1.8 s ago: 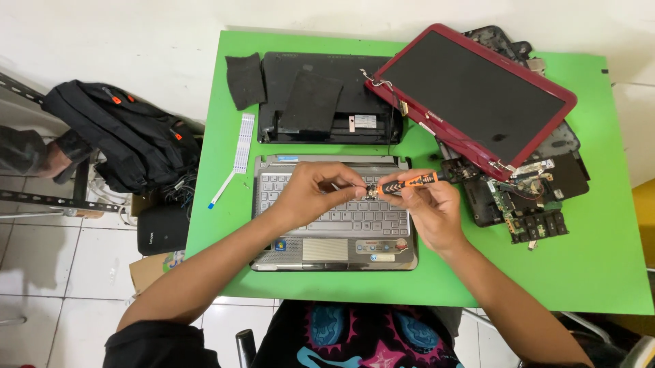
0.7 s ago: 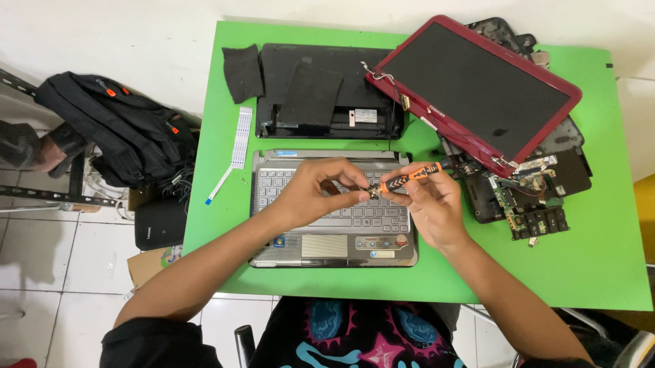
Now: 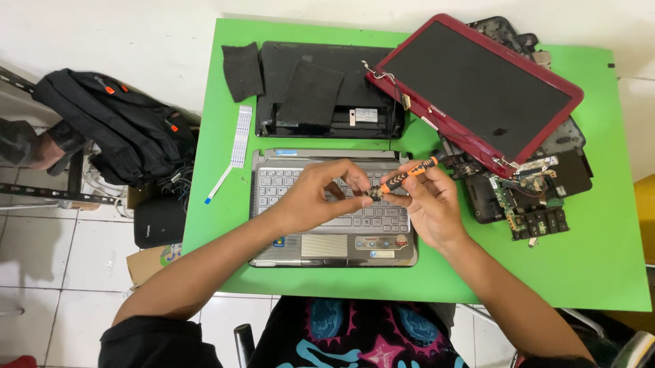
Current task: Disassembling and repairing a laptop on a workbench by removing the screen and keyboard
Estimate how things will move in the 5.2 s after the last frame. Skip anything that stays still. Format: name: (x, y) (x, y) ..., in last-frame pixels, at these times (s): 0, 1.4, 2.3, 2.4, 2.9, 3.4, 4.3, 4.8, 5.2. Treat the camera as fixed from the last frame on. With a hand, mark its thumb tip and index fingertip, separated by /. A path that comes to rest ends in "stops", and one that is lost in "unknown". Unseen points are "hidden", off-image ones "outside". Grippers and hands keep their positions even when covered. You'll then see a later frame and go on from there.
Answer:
orange and black screwdriver: (405, 176) (485, 174) (426, 196) (417, 202) (402, 198) (412, 181) (414, 178) (395, 203) (421, 184)
silver laptop keyboard and palmrest panel: (334, 208) (338, 214) (400, 238) (401, 250) (339, 220) (331, 193) (324, 219) (329, 220) (339, 209)
left hand: (368, 203)/(367, 187) (347, 234)/(353, 146) (384, 189)/(375, 156) (385, 192)/(379, 154) (333, 142)/(342, 137) (289, 69)/(303, 59) (339, 172)/(349, 156) (345, 227)/(363, 183) (357, 221)/(371, 173)
right hand: (410, 179)/(401, 169) (482, 177)/(479, 167) (421, 192)/(417, 195) (414, 196)/(410, 206) (403, 189)/(392, 195) (412, 179)/(403, 187) (408, 191)/(410, 193) (390, 206)/(384, 203) (425, 183)/(415, 180)

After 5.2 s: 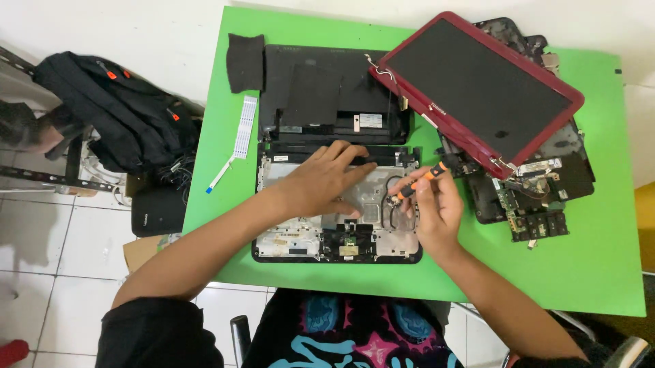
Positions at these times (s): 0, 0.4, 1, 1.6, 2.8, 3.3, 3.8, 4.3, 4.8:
orange and black screwdriver: (422, 181) (421, 178) (421, 176) (407, 161) (406, 167) (402, 194) (402, 184) (407, 180) (410, 164)
left hand: (355, 216)/(371, 169) (356, 206)/(366, 161) (349, 175)/(365, 161) (339, 229)/(346, 190) (335, 202)/(338, 196) (337, 208)/(333, 197) (338, 220)/(336, 202) (346, 202)/(340, 194) (353, 207)/(366, 174)
right hand: (426, 180)/(416, 176) (426, 176)/(416, 171) (416, 179)/(412, 171) (400, 165)/(397, 159) (400, 172)/(394, 163) (390, 196)/(390, 186) (388, 188)/(388, 180) (396, 184)/(393, 178) (407, 166)/(402, 158)

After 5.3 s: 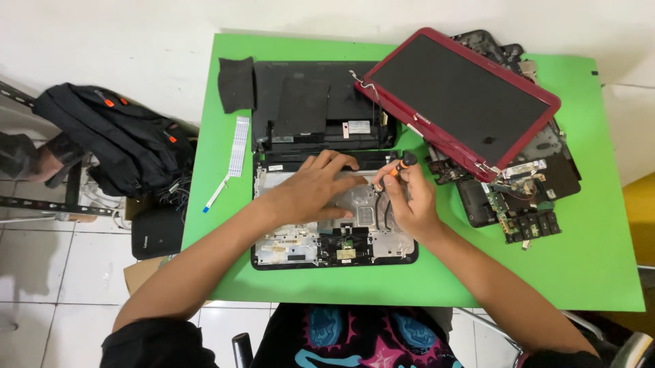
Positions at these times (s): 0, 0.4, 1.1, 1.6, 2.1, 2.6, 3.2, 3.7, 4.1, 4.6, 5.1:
orange and black screwdriver: (394, 172) (393, 173) (380, 181) (389, 176) (391, 175) (418, 176) (459, 176) (468, 173) (471, 170) (459, 171) (470, 170)
left hand: (349, 216)/(360, 184) (351, 216)/(360, 186) (350, 218)/(354, 195) (350, 218)/(361, 180) (348, 218)/(354, 174) (352, 218)/(357, 186) (370, 258)/(380, 248) (377, 234)/(391, 224) (374, 232)/(396, 216) (389, 237)/(388, 233) (383, 232)/(379, 231)
right hand: (387, 175)/(384, 169) (387, 176)/(383, 170) (372, 185)/(373, 177) (390, 183)/(414, 149) (391, 181)/(405, 157) (410, 182)/(449, 157) (447, 180)/(502, 161) (459, 170)/(517, 157) (461, 169)/(520, 152) (453, 165)/(500, 146) (461, 167)/(508, 149)

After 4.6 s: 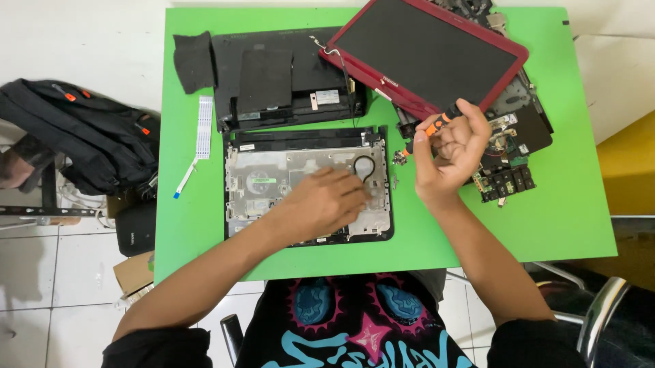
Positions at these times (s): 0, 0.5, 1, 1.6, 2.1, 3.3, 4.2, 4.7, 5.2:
orange and black screwdriver: (428, 132) (438, 131) (438, 133) (429, 134) (425, 131) (427, 128) (384, 132) (390, 128) (391, 127)
left hand: (364, 206)/(363, 202) (359, 203)/(355, 202) (357, 190)/(366, 169) (353, 178)/(365, 142) (355, 198)/(351, 188) (355, 217)/(357, 189) (352, 196)/(344, 164) stops
right hand: (422, 127)/(465, 102) (430, 128)/(474, 104) (433, 129)/(475, 103) (425, 130)/(462, 103) (418, 133)/(467, 104) (423, 129)/(474, 108) (378, 137)/(397, 110) (385, 132)/(406, 105) (385, 131)/(408, 105)

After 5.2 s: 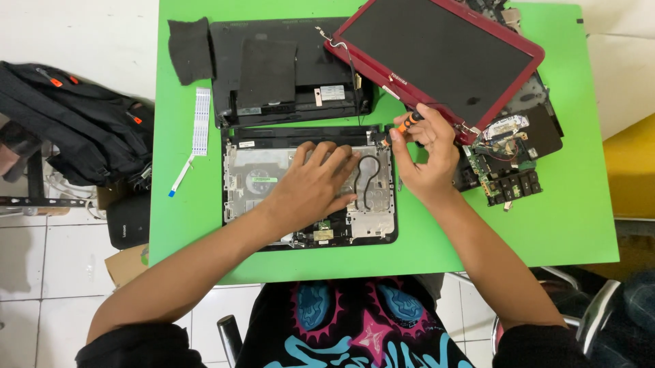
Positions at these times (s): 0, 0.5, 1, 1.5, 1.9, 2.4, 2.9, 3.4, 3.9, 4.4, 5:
orange and black screwdriver: (402, 127) (398, 130) (407, 129) (392, 147) (395, 155) (384, 191) (379, 199) (376, 199) stops
left hand: (354, 197)/(351, 162) (354, 198)/(353, 161) (312, 209)/(334, 173) (349, 216)/(352, 186) (347, 214)/(357, 191) (347, 210)/(357, 186) (347, 211)/(358, 185) (347, 210)/(358, 185) (347, 211)/(359, 184) (350, 216)/(360, 188) (359, 215)/(363, 206)
right hand: (395, 131)/(421, 104) (394, 132)/(415, 105) (398, 132)/(431, 102) (385, 149)/(415, 122) (389, 157)/(419, 124) (376, 196)/(402, 170) (371, 201)/(392, 182) (367, 203)/(384, 184) (364, 205)/(370, 188) stops

